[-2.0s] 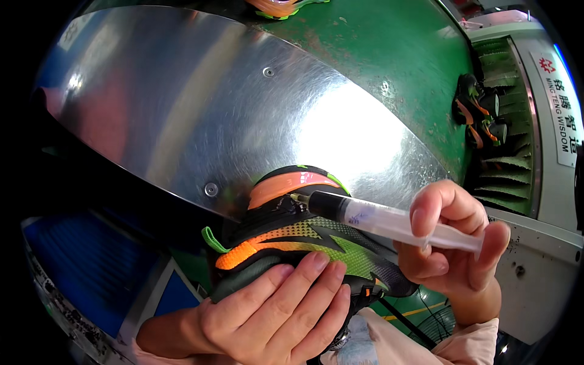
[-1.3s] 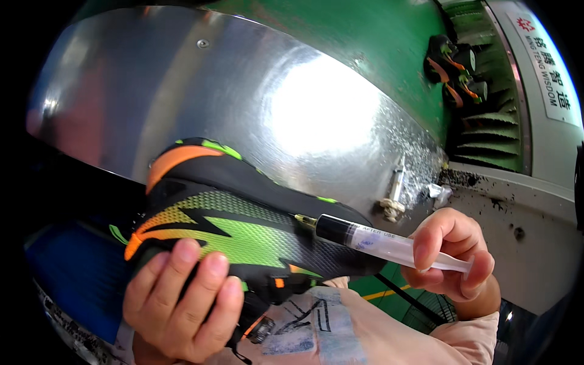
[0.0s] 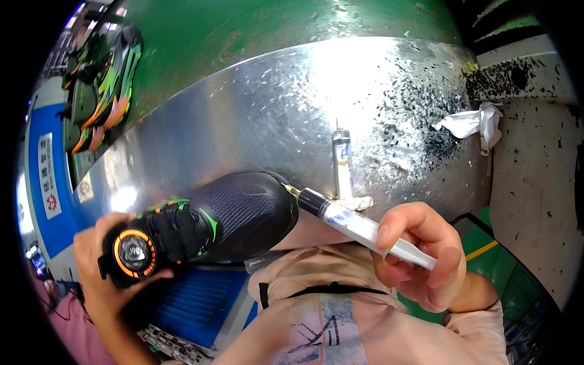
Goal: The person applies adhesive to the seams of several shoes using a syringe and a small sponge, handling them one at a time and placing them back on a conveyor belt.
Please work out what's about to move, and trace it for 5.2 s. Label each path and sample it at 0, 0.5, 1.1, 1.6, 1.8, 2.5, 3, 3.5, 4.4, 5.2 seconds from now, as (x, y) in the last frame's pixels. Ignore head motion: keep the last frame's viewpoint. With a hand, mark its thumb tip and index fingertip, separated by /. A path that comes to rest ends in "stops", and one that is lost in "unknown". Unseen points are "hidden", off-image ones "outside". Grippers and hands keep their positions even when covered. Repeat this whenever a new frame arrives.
black, green and orange sneaker: (201, 224) (214, 222) (238, 223) (237, 229) (237, 231) (158, 167) outside stops
black, green and orange sneaker: (111, 82) (111, 82) (111, 82) (111, 82) (111, 82) (111, 82) (111, 82) (123, 119) (191, 247) (184, 246)
syringe with black tip: (358, 225) (362, 220) (348, 257) (317, 289) (310, 300) (498, 189) (433, 180) (433, 173) (449, 204) (110, 236)
left hand: (165, 276)/(121, 226) (191, 295)/(138, 254) (220, 295)/(161, 259) (215, 293)/(161, 258) (212, 290)/(165, 258) (112, 187)/(112, 160) outside (82, 150)/(83, 144) (155, 286)/(147, 280) (174, 298)/(169, 292)
right hand: (465, 260)/(358, 226) (462, 283)/(370, 222) (389, 334)/(346, 254) (312, 355)/(309, 307) outside/(302, 315) (489, 309)/(484, 180) (421, 261)/(427, 203) (418, 228)/(420, 182) (478, 239)/(465, 202) (51, 207)/(103, 233)

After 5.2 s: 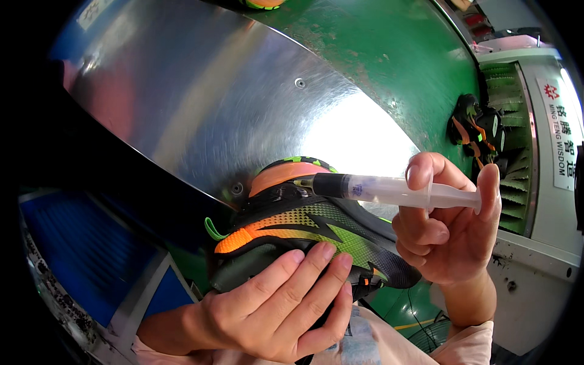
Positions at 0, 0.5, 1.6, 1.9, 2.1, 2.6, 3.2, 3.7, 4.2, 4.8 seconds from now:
black, green and orange sneaker: (310, 233) (302, 233) (319, 248) (343, 246) (371, 237) (368, 212) (394, 218) (404, 233) (403, 235) (401, 240)
syringe with black tip: (392, 191) (397, 226) (436, 296) (441, 286) (438, 275) (440, 252) (445, 248) (446, 258) (441, 272) (419, 289)
left hand: (328, 297)/(338, 288) (320, 300)/(330, 293) (289, 297)/(301, 296) (311, 289)/(331, 273) (339, 270)/(373, 240) (335, 260)/(371, 168) (391, 272)/(384, 192) (401, 280)/(404, 230) (402, 278)/(402, 246) (407, 266)/(410, 239)
right hand: (502, 152)/(404, 184) (520, 246)/(409, 232) (498, 325)/(446, 308) (495, 306)/(448, 294) (487, 292)/(443, 280) (464, 277)/(425, 256) (461, 281)/(431, 254) (452, 295)/(429, 261) (431, 318)/(420, 279) (394, 345)/(401, 305)

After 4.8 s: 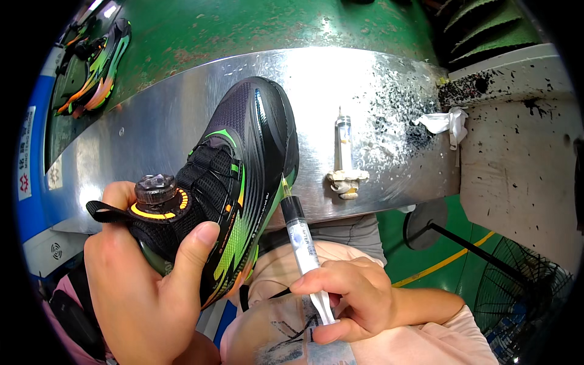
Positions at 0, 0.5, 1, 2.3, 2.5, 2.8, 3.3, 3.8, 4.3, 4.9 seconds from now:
black, green and orange sneaker: (228, 187) (177, 192) (205, 194) (201, 199) (201, 196) (201, 196) (210, 213) (213, 219) (210, 213) (209, 194)
syringe with black tip: (305, 251) (433, 141) (435, 147) stops
syringe with tape-wrapped plunger: (344, 153) (344, 153) (344, 153) (163, 173) (166, 173) (143, 188) (235, 232) (300, 268) (190, 237) (159, 201)
left hand: (196, 230)/(152, 202) (126, 250)/(102, 198) (178, 241)/(222, 196) (226, 289)/(229, 263) (228, 289)/(230, 264) (229, 287)/(231, 263) (229, 292)/(233, 279) (227, 289)/(229, 280) (220, 284)/(224, 274) (215, 278)/(218, 264)
right hand: (309, 346)/(297, 280) (419, 183)/(424, 155) (368, 213)/(361, 166) (191, 44)/(161, 168) (204, 25)/(157, 168) (82, 190)/(174, 178) (386, 287)/(276, 234) (443, 306)/(331, 261) (100, 178)/(247, 208) (181, 204)/(142, 139)

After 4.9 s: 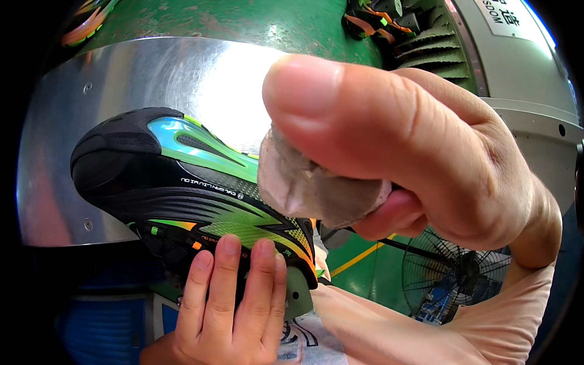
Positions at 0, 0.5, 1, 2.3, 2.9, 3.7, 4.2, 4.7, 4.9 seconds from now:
black, green and orange sneaker: (201, 192) (188, 186) (207, 200) (345, 137) (317, 31) (362, 6) stops
black, green and orange sneaker: (87, 23) (87, 23) (87, 23) (87, 23) hidden hidden (159, 77) (207, 99) (207, 150)
syringe with tape-wrapped plunger: (306, 182) (289, 200) (373, 228) (413, 163) (427, 140) (358, 181) (375, 195) (371, 184) (367, 182)
left hand: (255, 285)/(259, 266) (261, 287)/(256, 270) (268, 281)/(270, 262) (335, 121)/(331, 43) outside unknown
right hand: (366, 180)/(308, 101) (357, 130)/(336, 89) (488, 253)/(376, 222) (424, 216)/(382, 184) (436, 180)/(401, 147) (347, 228)/(345, 199) (359, 228)/(360, 200) (362, 203)/(364, 183) (363, 202)/(362, 185)

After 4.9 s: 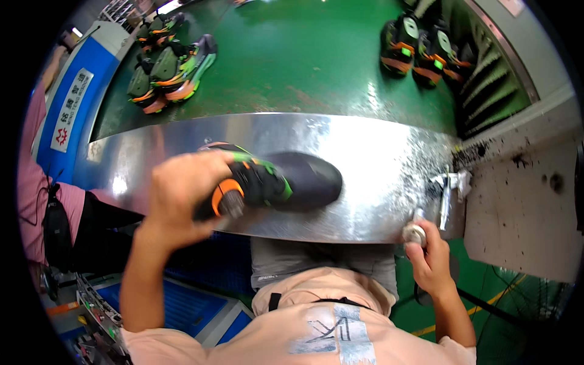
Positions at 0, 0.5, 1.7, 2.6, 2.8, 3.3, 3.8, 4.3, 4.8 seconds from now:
black, green and orange sneaker: (265, 181) (213, 177) (278, 227) (269, 244) (266, 246) (267, 238) (262, 223) (253, 211) (268, 227)
syringe with tape-wrapped plunger: (416, 224) (420, 219) (271, 188) (347, 254) (349, 258) (293, 234) (245, 235) (283, 240) (324, 244)
left hand: (233, 205)/(224, 172) (163, 201)/(173, 135) (282, 281)/(289, 268) (271, 297)/(279, 287) (269, 297)/(277, 289) (268, 288)/(276, 281) (265, 282)/(276, 270) (266, 283)/(275, 272) (272, 272)/(278, 264)
right hand: (411, 243)/(416, 227) (410, 236)/(416, 222) (304, 155)/(264, 187) (428, 252)/(357, 257) (427, 259)/(360, 261) (283, 213)/(301, 225) (239, 210)/(268, 191) (225, 214)/(280, 205) (372, 267)/(344, 251)

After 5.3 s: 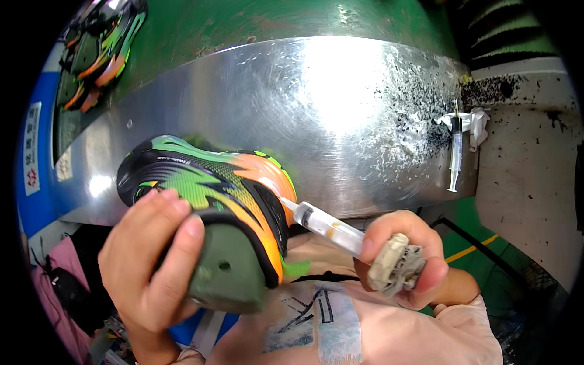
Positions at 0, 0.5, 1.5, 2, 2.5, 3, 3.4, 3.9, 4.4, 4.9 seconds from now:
black, green and orange sneaker: (214, 210) (241, 159) (181, 162) (171, 205) (160, 240) (157, 242) (150, 247) (156, 245) (158, 224) (172, 189)
syringe with black tip: (455, 151) (455, 151) (447, 151) (447, 189) (150, 214) (130, 197) (143, 241) (225, 294) (310, 217) (299, 150)
syringe with tape-wrapped plunger: (347, 237) (373, 207) (327, 149) stops
left hand: (186, 246)/(186, 219) (203, 164)/(200, 49) (116, 182)/(112, 88) (145, 248)/(107, 204) (167, 281)/(169, 272) (169, 292)/(169, 280) (157, 295)/(152, 285) (149, 293)/(143, 281) (138, 273)/(94, 236) (141, 260)/(88, 217)
right hand: (449, 285)/(337, 244) (438, 294)/(370, 222) (435, 198)/(440, 164) (430, 236)/(438, 194) unknown

